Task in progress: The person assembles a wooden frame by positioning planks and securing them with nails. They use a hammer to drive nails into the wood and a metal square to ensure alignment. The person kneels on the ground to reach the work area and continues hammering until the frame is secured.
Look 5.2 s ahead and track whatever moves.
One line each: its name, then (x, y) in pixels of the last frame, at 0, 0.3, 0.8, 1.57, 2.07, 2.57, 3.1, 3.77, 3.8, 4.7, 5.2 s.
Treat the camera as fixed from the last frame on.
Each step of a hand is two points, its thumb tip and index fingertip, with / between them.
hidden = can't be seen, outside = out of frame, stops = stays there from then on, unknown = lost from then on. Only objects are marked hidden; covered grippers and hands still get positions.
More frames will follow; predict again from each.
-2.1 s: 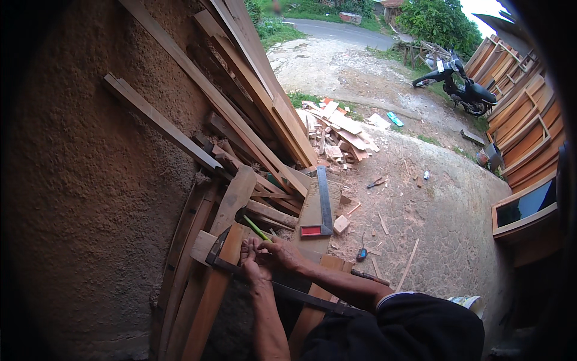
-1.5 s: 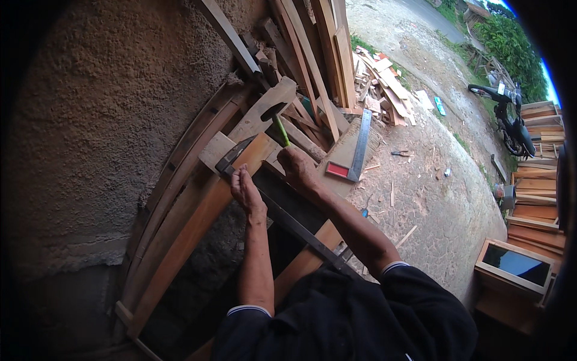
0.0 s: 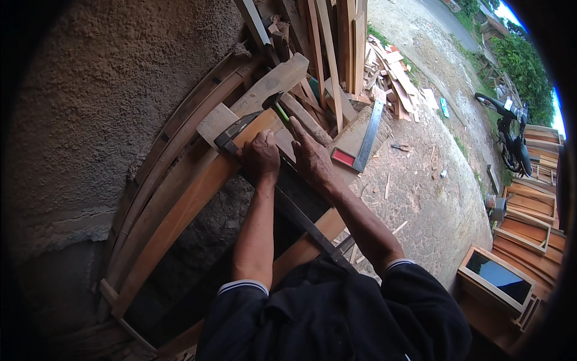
hammer with green handle: (283, 115) (285, 136) (283, 135) (282, 128) (292, 130) (285, 129) (284, 138) (279, 137) (279, 136) stops
left hand: (268, 133)/(268, 134) (268, 133)/(269, 133) (268, 135)/(269, 135) (244, 129)/(246, 130) stops
right hand: (294, 146)/(291, 121) (304, 166)/(298, 139) (306, 166)/(297, 138) (305, 162)/(295, 134) (309, 159)/(298, 132) (308, 161)/(298, 137) (308, 163)/(296, 139) (303, 166)/(292, 139) (303, 165)/(292, 138) (305, 163)/(293, 134) (306, 162)/(293, 135)

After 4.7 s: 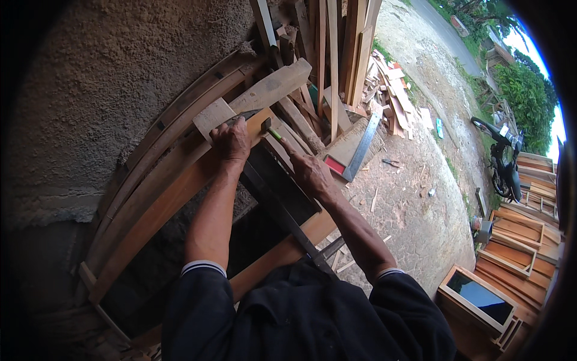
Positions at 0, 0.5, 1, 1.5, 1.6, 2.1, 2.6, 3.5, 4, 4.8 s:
hammer with green handle: (275, 134) (278, 134) (288, 124) (286, 120) (287, 119) (289, 116) (308, 125) (291, 124) (278, 129) (281, 118)
left hand: (240, 126)/(241, 127) (240, 126)/(241, 126) (232, 116)/(238, 112) (256, 134)/(260, 122) (252, 134)/(261, 123) (268, 140)/(268, 140) (259, 124)/(257, 124) (262, 125)/(260, 125) (262, 126)/(259, 125) (245, 111)/(238, 116)
right hand: (296, 166)/(288, 136) (297, 165)/(288, 137) (293, 156)/(286, 134) (271, 155)/(273, 149) (272, 151)/(274, 148) (276, 142)/(276, 141) (296, 149)/(295, 140) (298, 156)/(299, 132) (297, 161)/(289, 132) (301, 156)/(293, 126)

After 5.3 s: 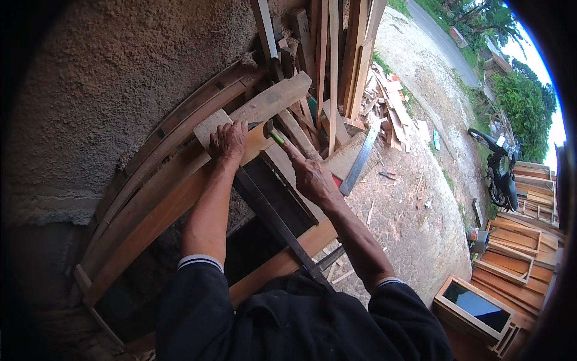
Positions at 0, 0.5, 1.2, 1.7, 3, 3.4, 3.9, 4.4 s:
hammer with green handle: (279, 139) (276, 127) (284, 130) (278, 138) (367, 162) (359, 164) (358, 170) (358, 170)
long metal bar clamp: (276, 223) (276, 223) (276, 223) (276, 223) (276, 223) (276, 223) (285, 250) (285, 252)
left hand: (245, 124)/(238, 128) (245, 123)/(239, 127) (245, 122)/(239, 127) (244, 121)/(238, 126) (256, 129)/(232, 122) (248, 129)/(233, 115) (318, 212)/(319, 194) (322, 211)/(320, 196)
right hand: (301, 169)/(290, 142) (300, 163)/(289, 135) (301, 163)/(292, 135) (298, 167)/(289, 140) (356, 169)/(364, 158) (347, 177)/(356, 168) (345, 252)/(338, 261) (330, 258)/(321, 255)

